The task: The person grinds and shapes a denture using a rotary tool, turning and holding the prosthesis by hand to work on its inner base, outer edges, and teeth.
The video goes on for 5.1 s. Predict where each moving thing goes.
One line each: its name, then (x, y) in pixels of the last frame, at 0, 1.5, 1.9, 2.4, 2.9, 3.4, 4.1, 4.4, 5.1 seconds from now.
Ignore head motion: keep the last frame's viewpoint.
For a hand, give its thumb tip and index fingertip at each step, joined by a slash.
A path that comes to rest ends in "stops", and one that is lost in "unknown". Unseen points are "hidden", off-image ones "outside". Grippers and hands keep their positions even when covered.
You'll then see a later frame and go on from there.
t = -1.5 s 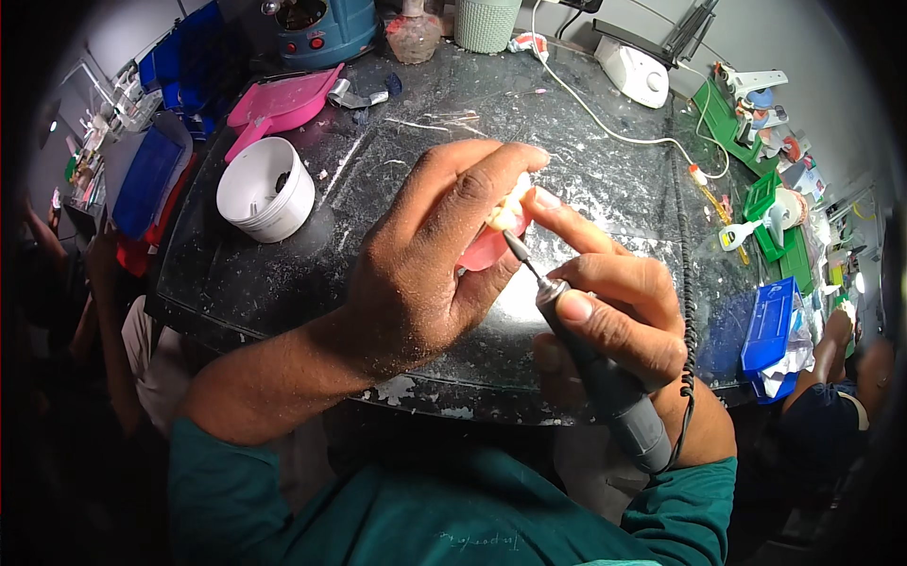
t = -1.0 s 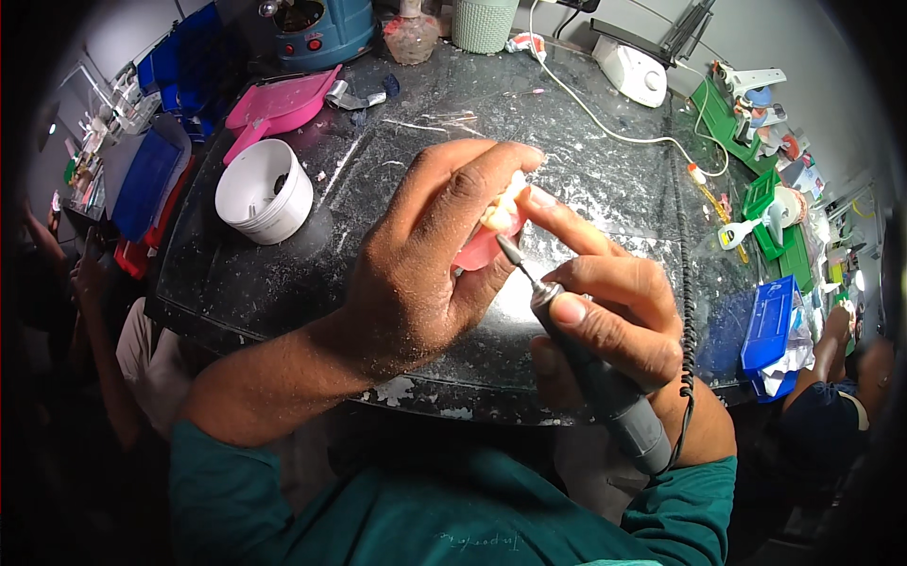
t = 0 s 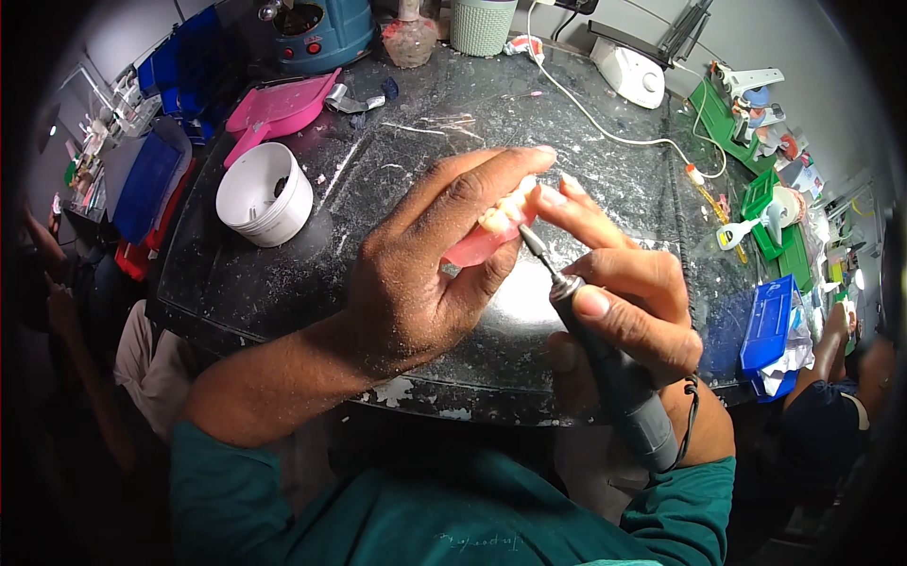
right hand: (531, 330)/(565, 297) (533, 317)/(550, 287) (539, 329)/(562, 295) (539, 315)/(556, 290) (536, 310)/(555, 287) (536, 303)/(554, 283) (535, 304)/(556, 279) (539, 313)/(565, 274) (542, 314)/(568, 280)

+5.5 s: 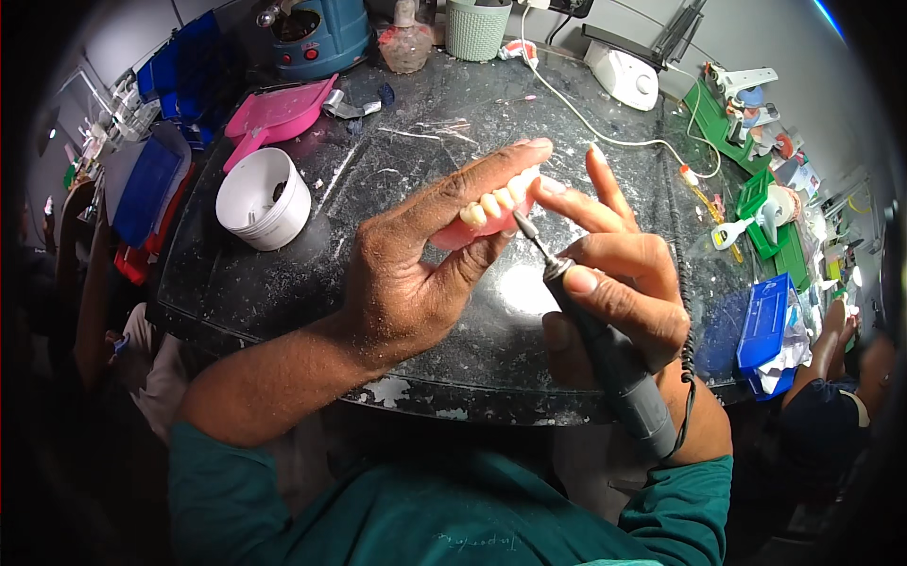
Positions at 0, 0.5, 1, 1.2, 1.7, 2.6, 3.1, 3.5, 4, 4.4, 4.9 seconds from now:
left hand: (513, 235)/(517, 150) (518, 234)/(524, 149) (521, 228)/(535, 155) (522, 236)/(525, 149) (521, 241)/(522, 151) (513, 238)/(518, 155) (520, 241)/(515, 150) (519, 237)/(518, 147) (517, 235)/(523, 154) stops
right hand: (535, 305)/(561, 277) (545, 309)/(569, 273) (548, 316)/(573, 272) (554, 319)/(577, 273) (554, 318)/(578, 270) (550, 318)/(568, 275) (549, 318)/(579, 271) (546, 316)/(564, 275) (530, 306)/(550, 279) (531, 303)/(554, 275) (523, 303)/(553, 272)

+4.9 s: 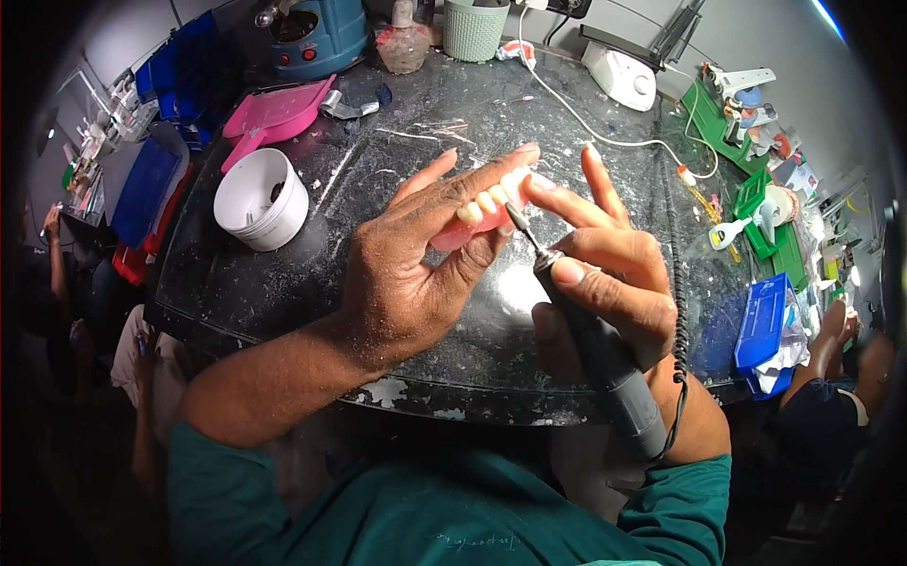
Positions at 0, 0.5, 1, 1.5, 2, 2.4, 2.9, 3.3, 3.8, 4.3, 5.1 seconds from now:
pink denture with white teeth: (485, 209) (486, 206) (480, 205) (479, 200) (506, 193) (517, 183) (503, 200) (493, 192) (500, 183) (530, 160) (489, 172)
dark gray rotary handpiece: (601, 357) (603, 355) (587, 350) (588, 348) (628, 242) (633, 226) (619, 236) (626, 238) (626, 220) (625, 250) (655, 282)
left hand: (513, 230)/(516, 153) (511, 229)/(516, 153) (501, 224)/(508, 175) (492, 214)/(505, 169) (472, 170)/(519, 172) (484, 177)/(499, 150) (481, 178)/(485, 162) (472, 163)/(473, 154) (468, 146)/(461, 162) (477, 146)/(496, 162) (450, 131)/(483, 141)
right hand: (518, 302)/(547, 270) (520, 298)/(543, 270) (514, 297)/(525, 267) (511, 303)/(520, 265) (538, 193)/(555, 156) (556, 177)/(566, 146) (537, 192)/(545, 154) (538, 198)/(545, 157) (549, 188)/(556, 146) (542, 191)/(575, 146) (567, 205)/(575, 161)

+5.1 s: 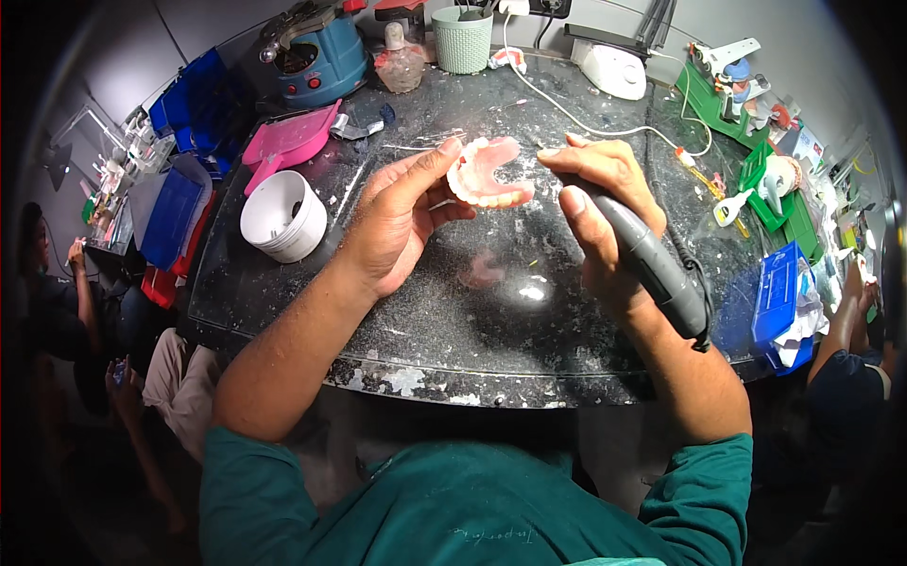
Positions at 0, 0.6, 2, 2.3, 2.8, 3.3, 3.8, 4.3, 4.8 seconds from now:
pink denture with white teeth: (483, 174) (464, 186) (503, 164) (500, 165) (505, 167) stops
dark gray rotary handpiece: (643, 255) (621, 252) (615, 249) (602, 251) (601, 253) (596, 253) (598, 255) (600, 255) (619, 252)
left hand: (443, 141)/(476, 147) (443, 137)/(489, 152) (460, 164)/(487, 143) (458, 168)/(490, 147) (462, 168)/(492, 150) (474, 173)/(497, 152) (476, 177)/(498, 152) (483, 184)/(497, 153) (482, 184)/(497, 151)
right hand: (552, 194)/(553, 152) (533, 192)/(551, 145) (543, 197)/(559, 159) (527, 206)/(545, 168) (525, 206)/(539, 171) (521, 207)/(537, 172) (519, 208)/(541, 171) (523, 205)/(548, 171) (542, 201)/(565, 161)

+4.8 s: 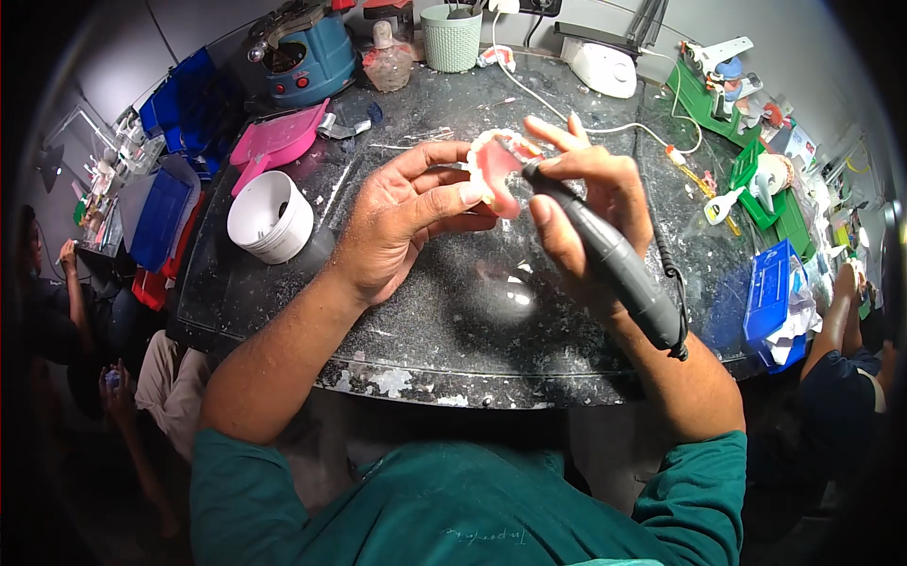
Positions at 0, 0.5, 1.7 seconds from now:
dark gray rotary handpiece: (607, 252) (598, 234) (609, 233)
right hand: (528, 201)/(550, 160) (515, 183)/(542, 129) (525, 179)/(554, 128)

